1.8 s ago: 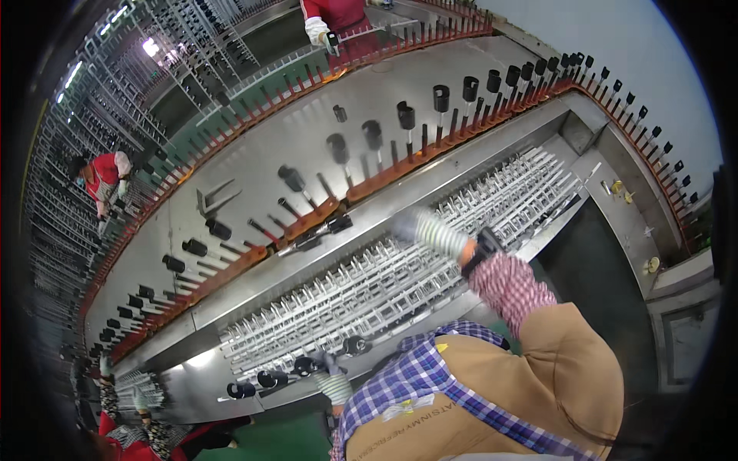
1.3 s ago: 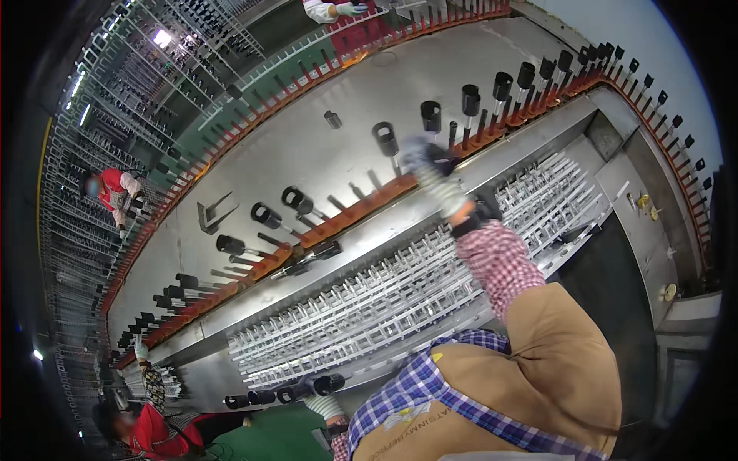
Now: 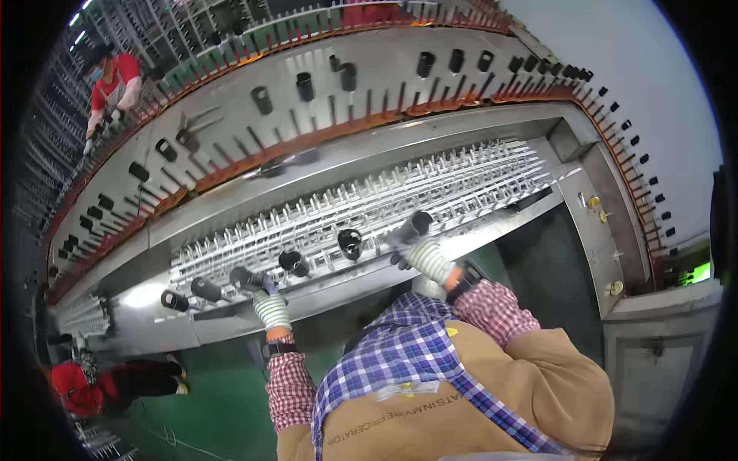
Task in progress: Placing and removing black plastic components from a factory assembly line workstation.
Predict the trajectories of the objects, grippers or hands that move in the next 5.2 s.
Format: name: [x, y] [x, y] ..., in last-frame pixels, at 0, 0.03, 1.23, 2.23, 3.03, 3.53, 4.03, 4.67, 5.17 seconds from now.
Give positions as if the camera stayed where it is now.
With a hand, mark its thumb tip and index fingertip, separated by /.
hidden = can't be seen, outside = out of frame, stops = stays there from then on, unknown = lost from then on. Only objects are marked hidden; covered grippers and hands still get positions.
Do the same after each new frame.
long metal peg rack: [375, 256] [377, 255] [436, 251] [399, 246] [400, 249] [421, 253] [451, 229] [421, 219] [409, 222]
black plastic cup part: [174, 301] [174, 300] [227, 252] [197, 275] [188, 287] [274, 227] [267, 210] [258, 188] [236, 212]
black plastic cup part: [206, 289] [206, 289] [249, 255] [220, 273] [207, 283] [290, 233] [282, 216] [273, 193] [253, 213]
black plastic cup part: [246, 279] [244, 279] [273, 260] [248, 271] [232, 281] [306, 239] [299, 222] [291, 200] [273, 216]
black plastic cup part: [294, 264] [292, 264] [299, 263] [281, 266] [261, 276] [324, 243] [319, 226] [313, 205] [295, 215]
black plastic cup part: [351, 243] [349, 243] [331, 264] [322, 257] [295, 267] [345, 246] [342, 230] [338, 209] [322, 215]
black plastic cup part: [416, 225] [408, 224] [364, 263] [365, 244] [330, 257] [366, 248] [407, 211] [364, 212] [349, 213]
black plastic cup part: hidden hidden hidden [426, 222] [371, 248] [391, 249] [427, 220] [396, 212] [384, 211]
black plastic cup part: hidden hidden [512, 89] [444, 246] [418, 233] [419, 247] [449, 225] [431, 207] [423, 205]
black plastic cup part: hidden hidden hidden hidden hidden hidden [552, 76] [487, 187] [463, 197]
black plastic cup part: hidden hidden hidden hidden hidden [517, 73] [547, 91] [503, 215] [525, 186]
left hand: [267, 277]/[269, 289] [267, 278]/[269, 289] [393, 259]/[375, 256] [391, 240]/[383, 248] [364, 254]/[354, 253] [403, 259]/[386, 264] [461, 218]/[449, 216] [455, 207]/[438, 216] [449, 212]/[426, 211]
right hand: [387, 245]/[389, 249] [386, 245]/[389, 252] [499, 72]/[494, 80] [443, 240]/[431, 222] [503, 191]/[490, 188] [514, 74]/[510, 79] [547, 86]/[546, 83] [499, 193]/[490, 195] [517, 193]/[516, 209]

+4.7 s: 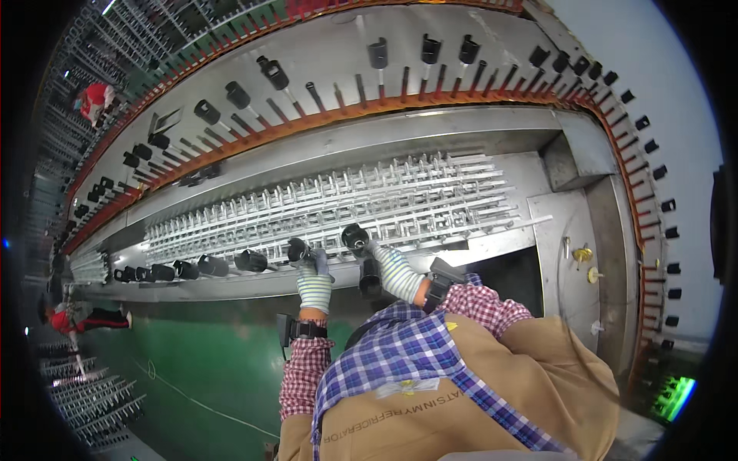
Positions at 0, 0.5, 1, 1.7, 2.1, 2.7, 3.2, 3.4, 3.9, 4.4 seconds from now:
long metal peg rack: [283, 265] [261, 343] [317, 322] [285, 289] [290, 265] [323, 244] hidden [59, 369] outside [135, 426]
black plastic cup part: [120, 275] [121, 282] [140, 300] hidden hidden [132, 183] hidden hidden hidden hidden
black plastic cup part: [130, 274] [132, 280] [150, 298] hidden hidden [143, 185] [101, 192] hidden hidden hidden
black plastic cup part: [144, 274] [146, 278] [163, 295] hidden hidden [155, 189] [111, 193] hidden hidden hidden
black plastic cup part: [163, 272] [162, 273] [178, 291] hidden hidden [170, 193] [124, 195] hidden hidden hidden
black plastic cup part: [186, 270] [184, 268] [195, 286] hidden hidden [190, 197] [142, 197] [122, 230] hidden hidden
black plastic cup part: [213, 266] [211, 263] [217, 281] [206, 274] [207, 251] [212, 202] [169, 199] [150, 228] hidden hidden
black plastic cup part: [251, 260] [248, 256] [245, 274] [229, 277] [219, 261] [242, 208] [199, 202] [189, 228] [194, 344] [183, 408]
black plastic cup part: [299, 250] [279, 317] [326, 304] [294, 282] [281, 261] [327, 232] hidden hidden outside [149, 444]
black plastic cup part: [355, 237] [338, 296] [366, 292] [323, 282] [312, 271] [367, 235] [82, 387] [123, 383] [122, 441] [140, 439]
black plastic cup part: [370, 277] [418, 275] [411, 279] [358, 286] [349, 282] [414, 244] [206, 347] [243, 371] [118, 399] [122, 432]
black plastic cup part: hidden hidden hidden hidden [653, 136] [459, 243] [427, 249] [481, 269] [151, 227] [95, 416]
black plastic cup part: hidden hidden hidden hidden [655, 150] [452, 266] [491, 257] [542, 281] [114, 121] hidden
black plastic cup part: hidden hidden hidden [630, 147] [641, 153] [445, 288] [462, 282] [514, 288] [312, 373] [182, 389]
left hand: [325, 253]/[316, 255] [323, 255]/[306, 248] [310, 259]/[296, 256] [287, 268]/[284, 262] [290, 273]/[285, 262] [310, 224]/[306, 221] [211, 202]/[228, 195] [202, 216]/[217, 205] [215, 304]/[214, 305] [201, 384]/[200, 373]
right hand: [369, 248]/[363, 246] [403, 247]/[406, 263] [503, 192]/[496, 181] [625, 130]/[621, 129] [631, 133]/[629, 129] [462, 260]/[452, 260] [483, 269]/[472, 260] [478, 252]/[470, 243] [226, 272]/[223, 272] [157, 387]/[167, 393]

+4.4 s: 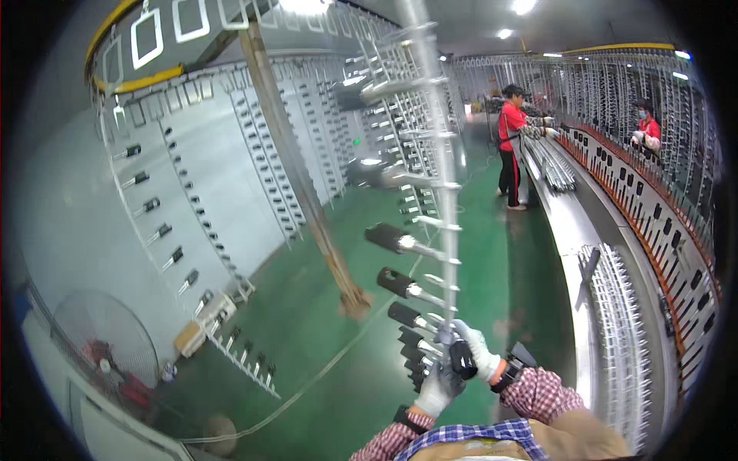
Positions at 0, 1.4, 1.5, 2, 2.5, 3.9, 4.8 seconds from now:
long metal peg rack: [450, 302] [306, 223] [306, 221] hidden hidden hidden hidden
long metal peg rack: hidden hidden hidden hidden [627, 312] [614, 327] [623, 341]
black plastic cup part: [404, 313] [316, 219] [315, 219] hidden hidden hidden hidden
black plastic cup part: [394, 282] [294, 185] [295, 186] hidden hidden hidden hidden
black plastic cup part: [386, 237] [280, 150] [280, 150] hidden hidden hidden hidden
black plastic cup part: [371, 173] [208, 135] [270, 116] hidden hidden hidden hidden
black plastic cup part: [360, 92] [202, 100] [267, 84] hidden hidden hidden hidden
black plastic cup part: [462, 360] [452, 295] [472, 294] [620, 319] [631, 313] [613, 371] [623, 385]
left hand: [441, 363]/[455, 363] [425, 348]/[430, 350] [436, 342]/[441, 345] [575, 273]/[575, 276] [611, 237]/[613, 236] [579, 211]/[577, 209] [580, 212]/[579, 211]
right hand: [460, 319]/[445, 328] [438, 270]/[432, 274] [465, 274]/[460, 284] [614, 303]/[611, 310] [633, 301]/[625, 309] [621, 363]/[624, 357] [631, 377]/[634, 366]

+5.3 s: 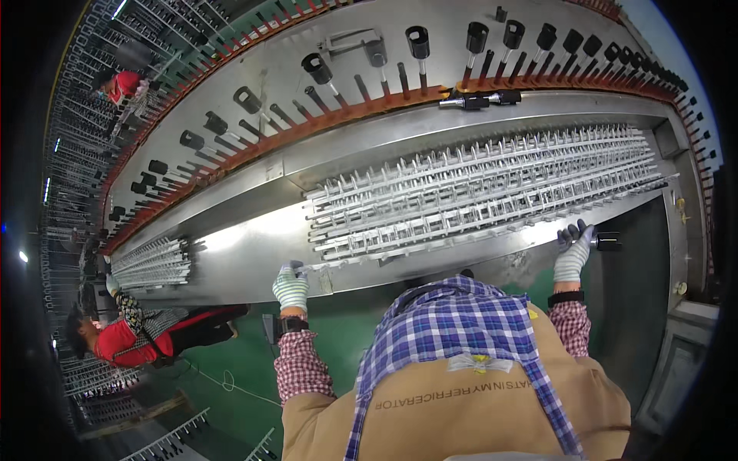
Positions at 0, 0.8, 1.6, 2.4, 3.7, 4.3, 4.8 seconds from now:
long metal peg rack: [461, 239] [484, 226] [483, 237] [483, 237] [508, 228] [533, 225] [516, 233]
black plastic cup part: [607, 241] [583, 206] [630, 134] [584, 157] [447, 255] [467, 215] [425, 246]
black plastic cup part: hidden hidden [456, 36] [353, 283] [341, 242] [336, 245] [325, 256]
black plastic cup part: hidden [402, 61] [435, 50] [364, 305] [380, 231] [371, 235] [354, 251]
black plastic cup part: hidden hidden hidden [562, 129] [426, 226] [415, 227] [387, 251]
left hand: [301, 269]/[297, 265] [411, 94]/[404, 85] [478, 51]/[469, 53] [374, 264]/[385, 266] [401, 232]/[399, 238] [399, 234]/[393, 232] [397, 255]/[388, 252]
right hand: [593, 225]/[579, 221] [552, 209]/[533, 215] [617, 114]/[614, 114] [548, 150]/[539, 156] [442, 247]/[436, 233] [486, 235]/[478, 224] [509, 63]/[509, 58]

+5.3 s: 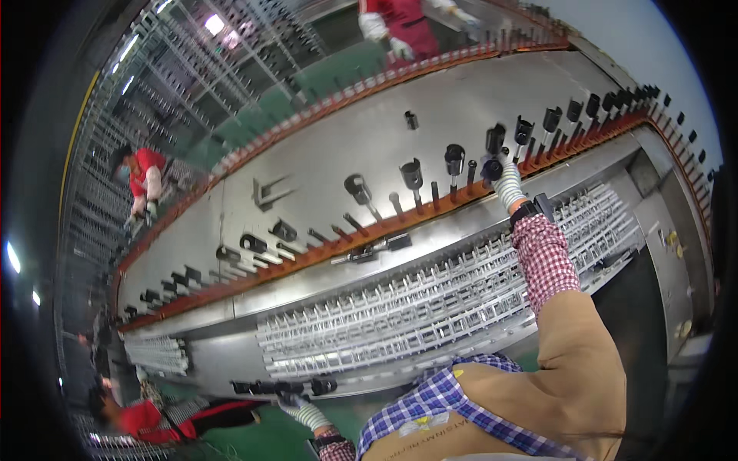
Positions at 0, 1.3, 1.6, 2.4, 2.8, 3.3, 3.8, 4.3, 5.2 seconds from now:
long metal peg rack: [427, 366] [446, 341] [436, 342] [458, 342] [442, 343] [448, 327] [419, 333] [405, 355] [439, 345]
black plastic cup part: [323, 386] [326, 356] [319, 359] [323, 362] [326, 365] [325, 354] [322, 357] hidden hidden
black plastic cup part: [242, 387] [240, 379] [241, 376] [253, 374] [262, 372] [253, 373] [257, 374] hidden hidden
black plastic cup part: [263, 387] [263, 374] [262, 373] [272, 371] [280, 370] [272, 369] [275, 370] hidden hidden
black plastic cup part: [289, 388] [290, 367] [287, 368] [295, 368] [301, 368] [294, 363] [295, 365] hidden hidden
black plastic cup part: [496, 138] [366, 344] [354, 350] [355, 355] [356, 358] [359, 343] [352, 347] [348, 350] [336, 356]
black plastic cup part: [492, 169] [410, 339] [394, 339] [385, 370] [390, 348] [396, 329] [383, 335] [377, 340] [361, 354]
black plastic cup part: hidden hidden hidden [564, 110] [479, 286] [443, 314] [425, 321] [393, 350] [389, 349]
black plastic cup part: hidden hidden hidden [566, 131] [503, 320] [497, 351] [496, 313] [425, 342] [460, 332]
black plastic cup part: hidden hidden hidden hidden hidden hidden hidden [556, 103] [598, 198]
left hand: [295, 396]/[280, 395] [352, 364]/[347, 362] [340, 358]/[340, 361] [416, 364]/[405, 357] [421, 341]/[418, 342] [420, 332]/[411, 335] [418, 337]/[407, 329] [397, 347]/[384, 346] [481, 323]/[475, 322]
right hand: [495, 162]/[494, 153] [407, 361]/[411, 353] [479, 254]/[475, 246] [559, 130]/[559, 129] [483, 303]/[474, 305] [484, 337]/[475, 325] [515, 319]/[506, 310] [552, 121]/[550, 124] [575, 193]/[565, 202]

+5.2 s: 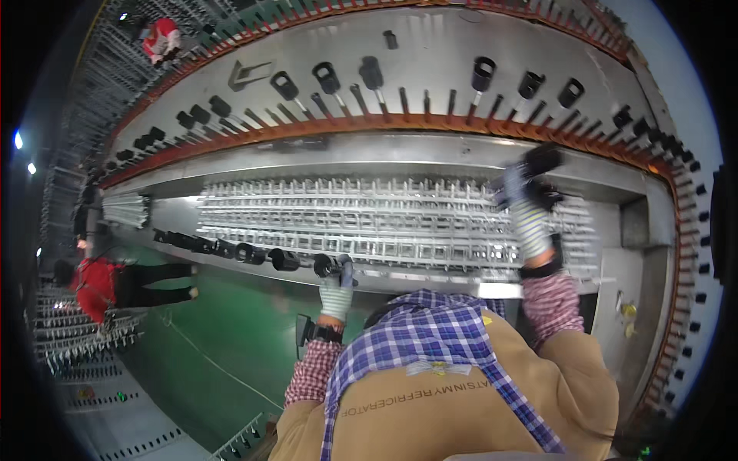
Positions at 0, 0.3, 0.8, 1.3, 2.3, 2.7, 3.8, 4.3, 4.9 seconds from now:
long metal peg rack: [300, 269] [297, 255] [281, 240] [268, 239] [311, 250] [304, 248] [291, 232] [333, 246] [319, 232]
black plastic cup part: hidden [175, 237] [185, 227] [189, 227] hidden hidden hidden hidden hidden
black plastic cup part: [203, 244] [195, 238] [208, 226] [207, 228] hidden hidden hidden hidden hidden
black plastic cup part: [225, 249] [218, 240] [237, 226] [228, 230] hidden hidden hidden hidden hidden
black plastic cup part: [250, 254] [247, 242] [274, 225] [256, 231] hidden hidden hidden hidden hidden
black plastic cup part: [326, 265] [329, 245] [319, 228] [288, 233] [308, 244] [317, 241] [303, 224] hidden hidden
black plastic cup part: [542, 159] [379, 242] [370, 230] [325, 235] [335, 252] [352, 244] [331, 224] hidden hidden
black plastic cup part: [544, 196] [385, 286] [426, 246] [369, 241] [366, 260] [393, 249] [366, 225] hidden hidden
black plastic cup part: hidden hidden hidden hidden [672, 155] [550, 231] [404, 227] [390, 250] [383, 255]
black plastic cup part: hidden hidden hidden hidden [658, 171] [554, 265] [446, 234] [418, 258] [410, 267]
black plastic cup part: hidden hidden hidden hidden hidden hidden hidden [671, 183] [688, 216]
left hand: [350, 265]/[350, 262] [346, 257]/[342, 261] [335, 243]/[323, 236] [323, 244]/[317, 236] [396, 247]/[395, 247] [423, 242]/[415, 245] [392, 237]/[389, 223] [389, 244]/[382, 237] [393, 258]/[384, 243]
right hand: [509, 174]/[498, 180] [393, 256]/[378, 256] [396, 266]/[409, 251] [568, 165]/[561, 166] [657, 149]/[651, 145] [542, 245]/[529, 244] [581, 256]/[578, 239] [674, 172]/[671, 167] [697, 216]/[698, 209]

